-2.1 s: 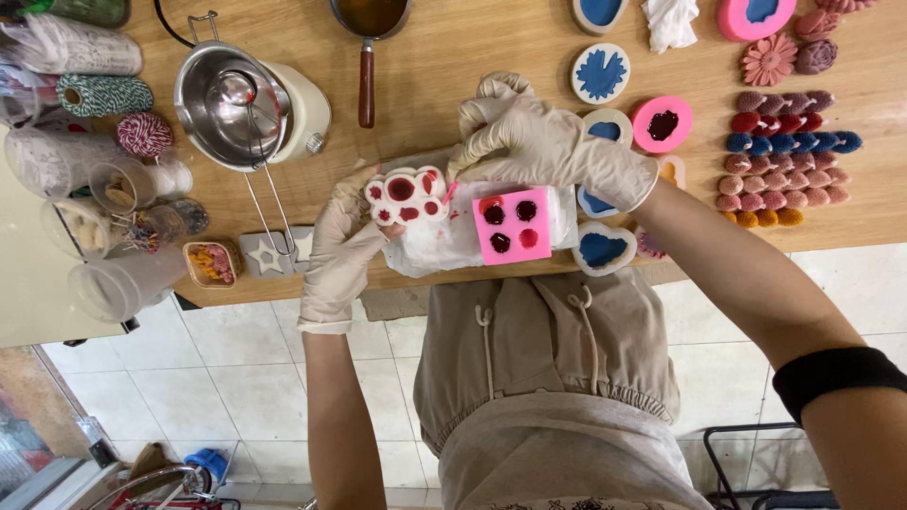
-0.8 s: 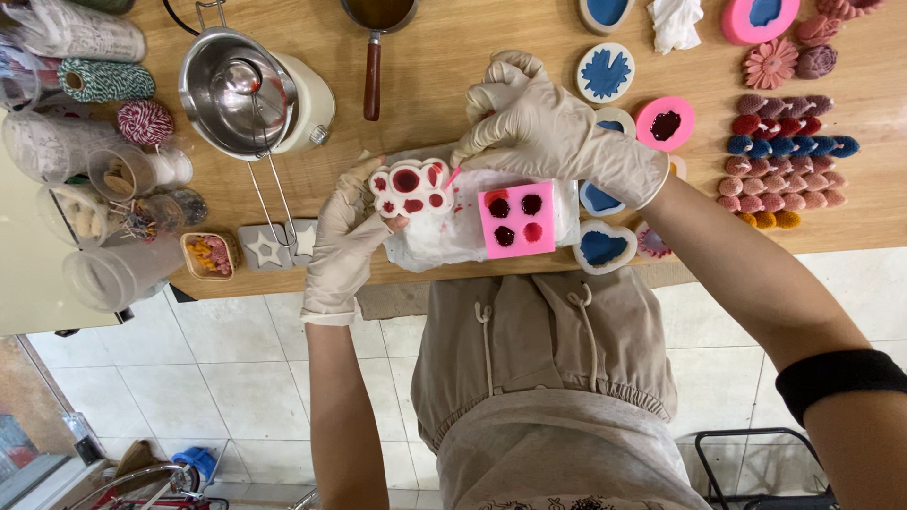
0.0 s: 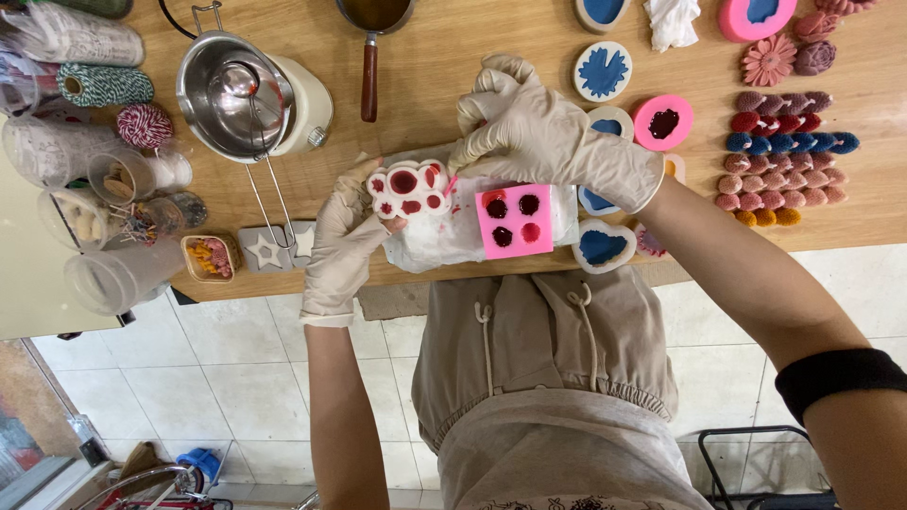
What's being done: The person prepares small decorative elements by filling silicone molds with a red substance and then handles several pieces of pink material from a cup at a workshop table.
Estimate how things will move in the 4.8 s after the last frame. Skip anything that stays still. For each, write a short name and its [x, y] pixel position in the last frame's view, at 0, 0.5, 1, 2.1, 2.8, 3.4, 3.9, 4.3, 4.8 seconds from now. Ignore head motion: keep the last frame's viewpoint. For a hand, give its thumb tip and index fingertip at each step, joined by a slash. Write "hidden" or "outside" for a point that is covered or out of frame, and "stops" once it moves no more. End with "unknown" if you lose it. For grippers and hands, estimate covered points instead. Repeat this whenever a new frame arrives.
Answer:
white silicone flower mold: [408, 190] [409, 188] [406, 178] [400, 186] [390, 185] [392, 204] [397, 210] [392, 206] [401, 189]
thin pink plastic spatula: [452, 181] [454, 182] [452, 184] [442, 188] [445, 188] [313, 133] [233, 42] [201, 31] [435, 142]
left hand: [408, 226]/[380, 164] [408, 224]/[381, 160] [403, 215]/[375, 149] [392, 219]/[368, 159] [390, 217]/[356, 165] [403, 237]/[359, 199] [412, 243]/[362, 203] [407, 244]/[356, 196] [405, 229]/[373, 176]
right hand: [476, 193]/[457, 177] [477, 191]/[457, 175] [476, 191]/[456, 174] [466, 195]/[452, 180] [476, 190]/[454, 174] [332, 141]/[327, 116] [260, 39]/[234, 33] [237, 36]/[213, 30] [458, 145]/[447, 122]

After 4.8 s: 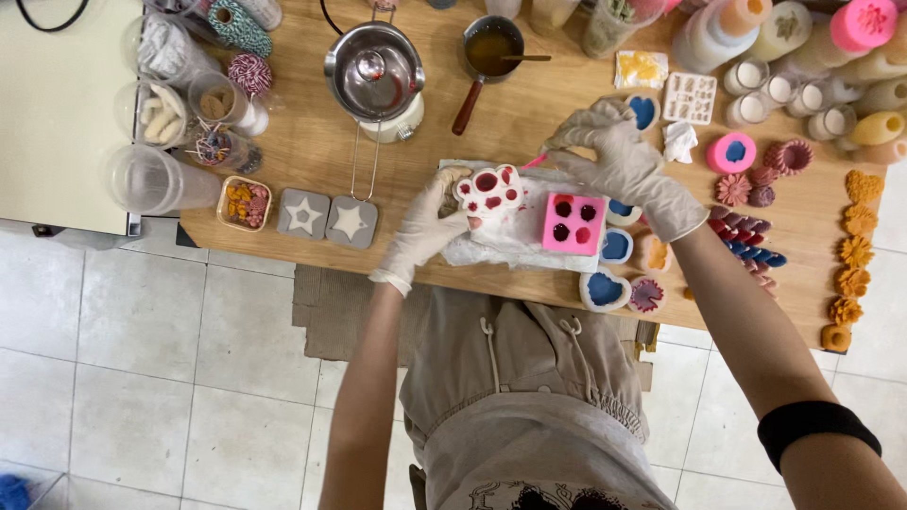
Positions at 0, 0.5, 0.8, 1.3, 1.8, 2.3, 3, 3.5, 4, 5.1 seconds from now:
thin pink plastic spatula: [537, 160] [523, 162] [524, 161] [525, 164] [528, 172] [519, 162] [519, 166] [520, 171] [528, 177] [527, 175]
left hand: [480, 222]/[470, 177] [479, 219]/[488, 166] [480, 217]/[490, 165] [481, 217]/[490, 166] [479, 217]/[488, 165] [480, 218]/[488, 165] [479, 218]/[485, 165] [479, 219]/[487, 164] [478, 219]/[485, 166] [468, 221]/[487, 182]
right hand: [554, 165]/[551, 150] [535, 172]/[535, 151] [535, 169]/[535, 148] [537, 173]/[536, 154] [541, 176]/[539, 162] [534, 166]/[534, 152] [535, 177]/[530, 157] [539, 178]/[533, 163] [540, 186]/[541, 168] [544, 183]/[541, 167]

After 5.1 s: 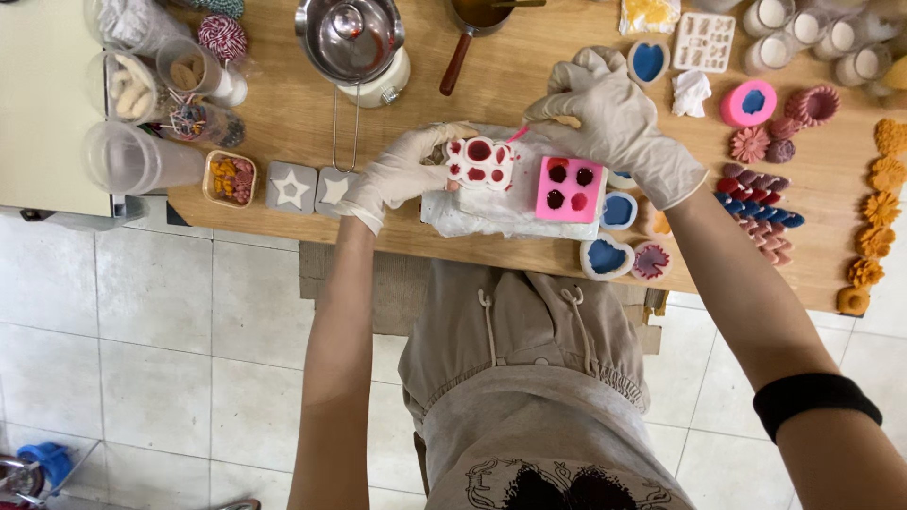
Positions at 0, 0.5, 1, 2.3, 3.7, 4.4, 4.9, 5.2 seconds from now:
thin pink plastic spatula: [522, 132] [516, 132] [509, 131] [513, 140] stops
left hand: [458, 187]/[477, 142] [463, 184]/[482, 140] [467, 177]/[479, 135] [455, 175]/[475, 133] [450, 176]/[475, 128] [456, 168]/[478, 124] stops
right hand: [540, 140]/[536, 122] [534, 139]/[522, 127] [525, 130]/[507, 121] [529, 144]/[507, 133] [529, 163]/[523, 143] [528, 154]/[518, 136] [530, 159]/[520, 140] [529, 160]/[523, 144]

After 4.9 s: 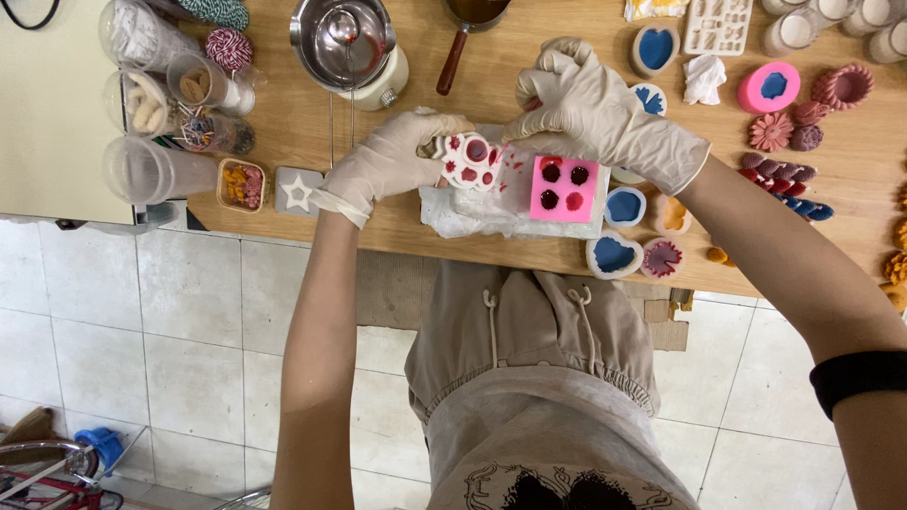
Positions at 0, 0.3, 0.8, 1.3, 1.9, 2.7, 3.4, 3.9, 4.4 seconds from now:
left hand: [452, 176]/[470, 127] [453, 177]/[472, 128] [451, 173]/[470, 126] [447, 179]/[471, 130] [440, 183]/[462, 132] [443, 183]/[465, 137] [443, 186]/[461, 135] [442, 187]/[459, 137] [441, 190]/[456, 143]

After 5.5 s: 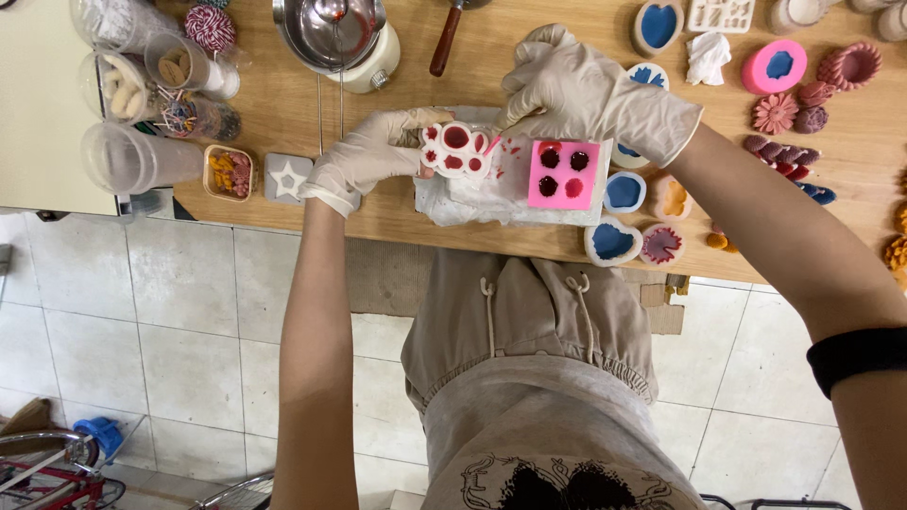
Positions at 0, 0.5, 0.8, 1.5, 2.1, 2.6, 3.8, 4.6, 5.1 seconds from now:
white silicone flower mold: [455, 149] [454, 145] [453, 145] [452, 153] [432, 154] [422, 94] [585, 12] [558, 22] [558, 22]
thin pink plastic spatula: [496, 142] [496, 145] [496, 148] [496, 153] [502, 131] [566, 123] [672, 134] [627, 120] [589, 103]
left hand: [433, 174]/[452, 124] [429, 169]/[437, 114] [428, 171]/[437, 111] [424, 178]/[443, 121] [414, 178]/[428, 126] [411, 149]/[394, 61] [551, 21]/outside [522, 264]/[511, 233] [509, 234]/[455, 163]
right hand: [520, 148]/[508, 135] [512, 130]/[498, 122] [520, 147]/[514, 143] [516, 156]/[502, 146] [528, 141]/[516, 113] [580, 143]/[583, 122] [689, 154]/[686, 139] [641, 143]/[650, 123] [610, 123]/[613, 105]

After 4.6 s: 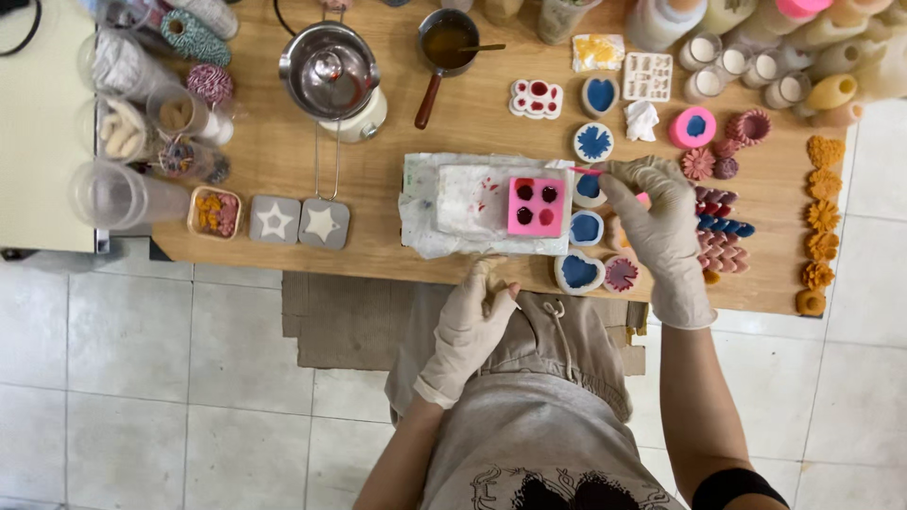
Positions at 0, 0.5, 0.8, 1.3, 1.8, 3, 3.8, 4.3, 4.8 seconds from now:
thin pink plastic spatula: [591, 171] [562, 157] [600, 169] [638, 228] [619, 229] [628, 211] [634, 188] [632, 163] [650, 155]
left hand: [512, 290]/[503, 261] [500, 265]/[456, 201] [518, 259]/[504, 178] [512, 255]/[507, 193] [513, 253]/[504, 191] [505, 245]/[496, 207] [506, 234]/[499, 229] [517, 234]/[511, 234] [518, 243]/[501, 220]
right hand: [604, 189]/[608, 174] [580, 171]/[581, 158] [610, 186]/[611, 182] [603, 241]/[589, 237] [557, 253]/[587, 263] [567, 229]/[600, 240] [576, 204]/[605, 217] [579, 183]/[608, 193] [612, 173]/[629, 178]

